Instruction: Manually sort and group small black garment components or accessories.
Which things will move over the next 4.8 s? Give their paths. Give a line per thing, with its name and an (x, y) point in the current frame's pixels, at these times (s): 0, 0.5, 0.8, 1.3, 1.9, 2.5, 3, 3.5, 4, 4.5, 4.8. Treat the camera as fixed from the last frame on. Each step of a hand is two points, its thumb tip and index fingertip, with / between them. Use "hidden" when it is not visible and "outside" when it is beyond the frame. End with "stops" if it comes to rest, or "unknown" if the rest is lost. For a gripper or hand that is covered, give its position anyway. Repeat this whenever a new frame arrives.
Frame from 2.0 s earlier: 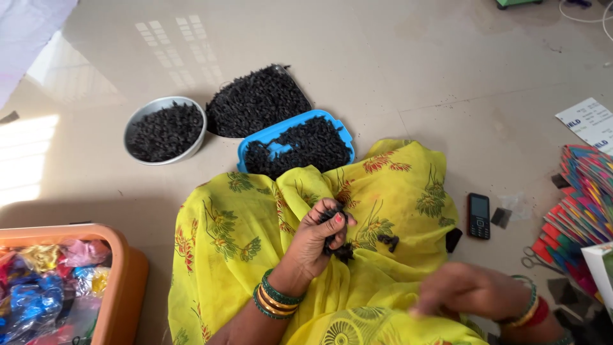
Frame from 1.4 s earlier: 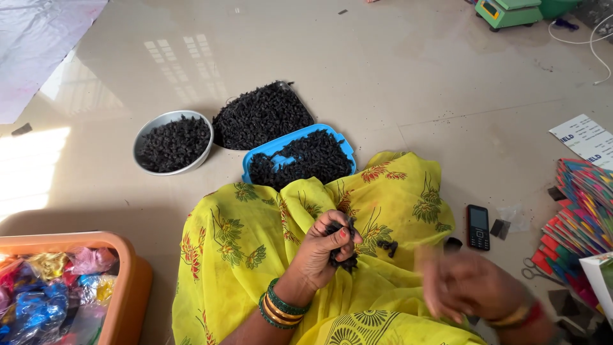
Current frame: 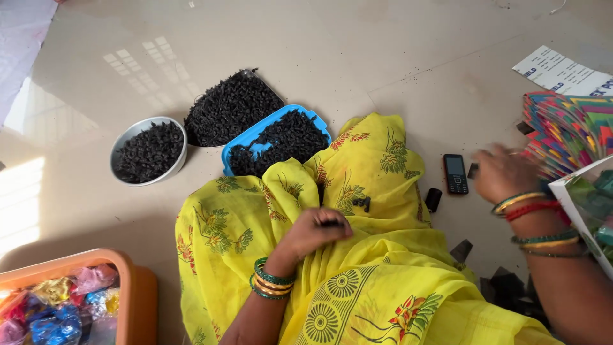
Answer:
bunch of black fabric pieces tied together: (330, 225) (321, 224) (317, 221) (322, 224) (321, 222) (327, 223) (324, 216) (331, 227) (327, 228) (322, 221) (311, 218)
small black fabric piece: (361, 203) (359, 209) (375, 195) (332, 198) hidden hidden hidden hidden hidden hidden hidden
left hand: (348, 234)/(348, 233) (333, 210)/(332, 209) (321, 199)/(320, 200) (330, 205)/(331, 204) (330, 208)/(330, 208) (337, 211)/(336, 209) (332, 202)/(332, 200) (347, 218)/(346, 215) (341, 216)/(336, 213) (323, 205)/(325, 200) (307, 203)/(310, 197)
right hand: (467, 168)/(463, 168) (362, 217)/(372, 205) (381, 201)/(391, 191) (354, 207)/(349, 200) (357, 217)/(352, 202) (350, 218)/(350, 221) (353, 232)/(355, 233) (399, 183)/(386, 170) (366, 222)/(357, 168) (388, 214)/(374, 196) (435, 204)/(408, 188)

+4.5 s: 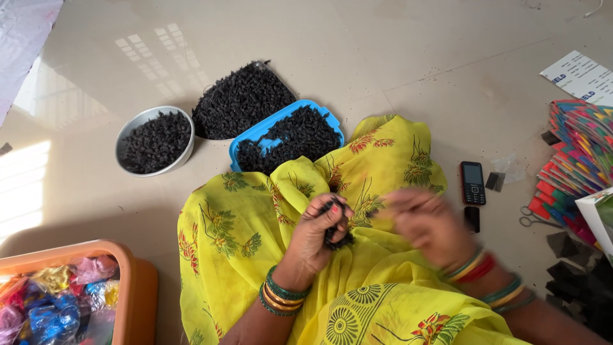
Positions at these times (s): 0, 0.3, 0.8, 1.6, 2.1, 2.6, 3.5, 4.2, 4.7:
bunch of black fabric pieces tied together: (334, 223) (324, 220) (333, 225) (331, 225) (352, 255) (353, 253) (324, 229) (322, 236) (330, 235)
small black fabric piece: hidden hidden hidden hidden hidden hidden (411, 184) (387, 199) (345, 213)
left hand: (336, 207)/(338, 201) (321, 204)/(323, 198) (347, 214)/(344, 213) (345, 231)/(349, 229) (359, 266)/(363, 259) (363, 265)/(366, 258) (341, 221)/(340, 217) (330, 211)/(327, 211) (346, 220)/(343, 214)
right hand: (404, 221)/(392, 201) (450, 211)/(424, 193) (365, 242)/(345, 186) (494, 194)/(481, 181) (321, 220)/(312, 204) (342, 199)/(340, 192) (429, 170)/(422, 162) (396, 212)/(397, 195) (360, 225)/(356, 216)

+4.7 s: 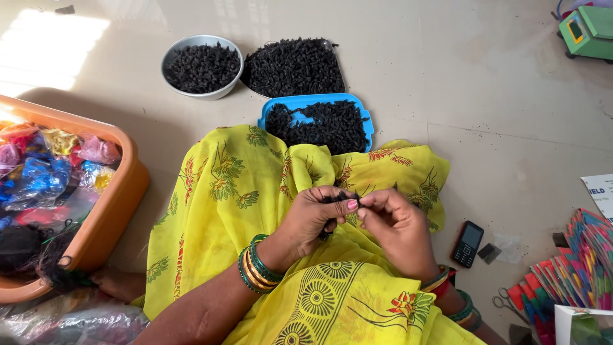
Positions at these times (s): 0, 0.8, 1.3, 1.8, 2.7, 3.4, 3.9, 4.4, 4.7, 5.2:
left hand: (352, 203)/(351, 198) (355, 205)/(354, 203) (358, 198)/(359, 196) (354, 193)/(354, 191) (357, 210)/(352, 204) (342, 193)/(343, 186) (343, 195)/(340, 189) (347, 199)/(350, 184) (341, 192)/(341, 189) (347, 210)/(346, 210)
right hand: (363, 214)/(363, 204) (386, 226)/(380, 228) (368, 225)/(364, 230) (354, 240)/(355, 249) (405, 228)/(408, 171) (439, 220)/(447, 195) (429, 242)/(439, 180) (363, 241)/(347, 213) (394, 232)/(387, 208) (505, 254)/(496, 238)

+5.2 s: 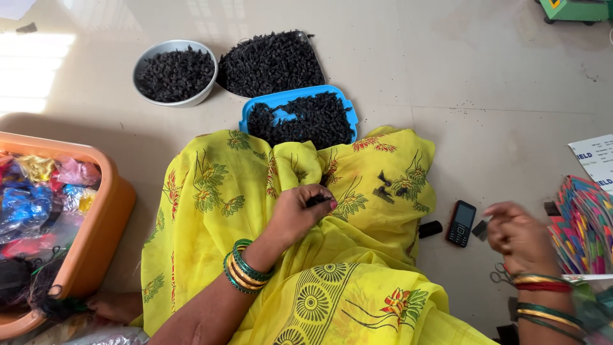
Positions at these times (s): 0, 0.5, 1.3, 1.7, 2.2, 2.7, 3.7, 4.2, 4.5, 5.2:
bunch of black fabric pieces tied together: (316, 201) (310, 208) (316, 206) (317, 207) (316, 199) (319, 202) (319, 213) stops
small black fabric piece: (384, 179) (386, 178) (342, 192) hidden hidden hidden hidden hidden hidden hidden
left hand: (333, 206)/(332, 206) (326, 192)/(325, 191) (334, 194)/(335, 191) (338, 199)/(336, 195) (338, 202)/(337, 199) (342, 205)/(341, 202) (336, 208)/(329, 199) (341, 214)/(329, 206) (344, 216)/(339, 210) (332, 202)/(334, 194)
right hand: (496, 226)/(485, 212) (397, 183)/(397, 174) (355, 201)/(355, 192) (353, 206)/(352, 199) (373, 208)/(369, 211) (378, 181)/(375, 185) (399, 245)/(389, 245) (357, 226)/(355, 173) (357, 228)/(354, 176) (364, 228)/(350, 195)

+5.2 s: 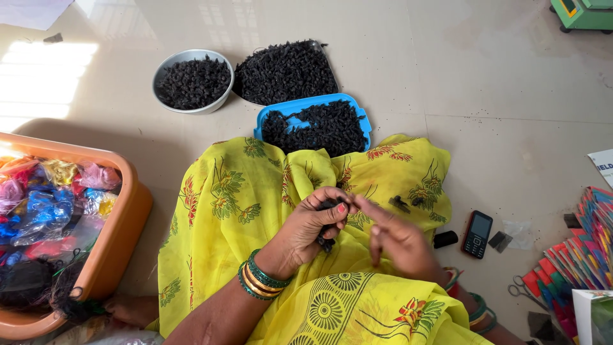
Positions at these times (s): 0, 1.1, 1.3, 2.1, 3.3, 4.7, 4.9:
small black fabric piece: (417, 201) (417, 201) (417, 201) (415, 200) (351, 199) hidden hidden
left hand: (344, 206)/(345, 199) (337, 203)/(332, 193) (339, 204)/(344, 195) (340, 205)/(337, 203) (346, 205)/(346, 201) (351, 206)/(348, 203) (362, 221)/(359, 217)
right hand: (375, 233)/(361, 200) (364, 237)/(347, 203) (369, 237)/(349, 211) (430, 204)/(420, 193) (360, 211)/(361, 203) (354, 240)/(353, 244) (365, 212)/(361, 211)

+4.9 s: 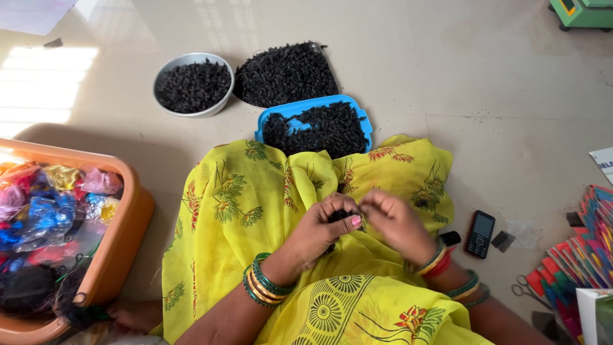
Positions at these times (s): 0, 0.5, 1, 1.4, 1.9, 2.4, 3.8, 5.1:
bunch of black fabric pieces tied together: (335, 222) (330, 225) (329, 224) (326, 222) (323, 221) (326, 223) (327, 213) (331, 214)
left hand: (359, 222)/(356, 219) (346, 220)/(340, 212) (341, 213)/(342, 210) (335, 205)/(334, 198) (332, 201)/(333, 197) (337, 211)/(331, 203) (344, 219)/(346, 218) (342, 201)/(343, 197)
right hand: (363, 213)/(358, 213) (406, 223)/(405, 227) (362, 238)/(358, 184) (368, 240)/(346, 220) (420, 204)/(433, 157) (381, 228)/(377, 169) (501, 234)/(487, 215) (355, 207)/(358, 201)

